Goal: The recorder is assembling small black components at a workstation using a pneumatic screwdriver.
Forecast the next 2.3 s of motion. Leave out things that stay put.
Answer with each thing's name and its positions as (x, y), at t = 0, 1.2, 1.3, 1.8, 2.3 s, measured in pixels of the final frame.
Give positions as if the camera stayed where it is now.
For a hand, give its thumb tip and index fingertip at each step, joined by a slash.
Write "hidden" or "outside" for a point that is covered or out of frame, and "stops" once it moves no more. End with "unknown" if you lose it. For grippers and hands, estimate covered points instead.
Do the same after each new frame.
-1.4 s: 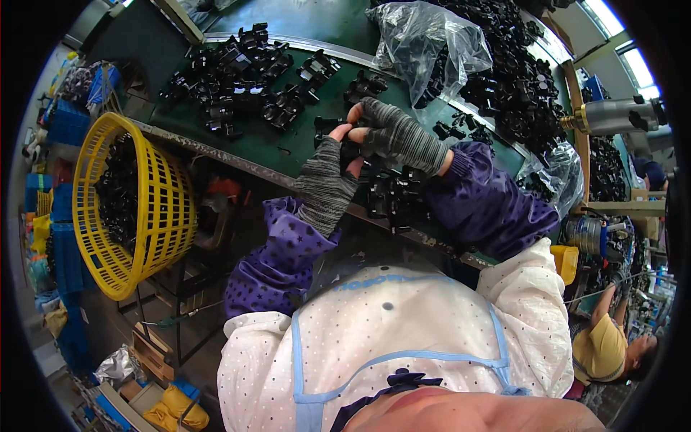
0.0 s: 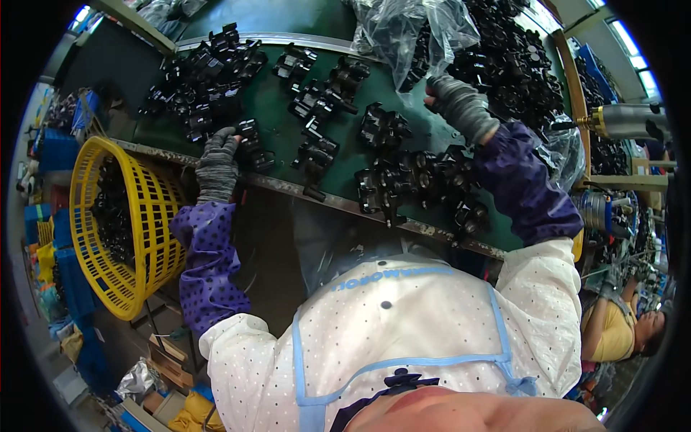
black plastic component: (252, 146) (252, 132) (260, 130) (262, 133) (268, 134)
left hand: (231, 150)/(239, 136) (274, 146)/(255, 123) (277, 140)/(256, 117) (288, 146)/(268, 119) (273, 147)/(261, 117)
right hand: (429, 101)/(427, 92) (288, 119)/(290, 110) (290, 118)/(290, 110) (277, 125)/(281, 121) (384, 54)/(382, 50)

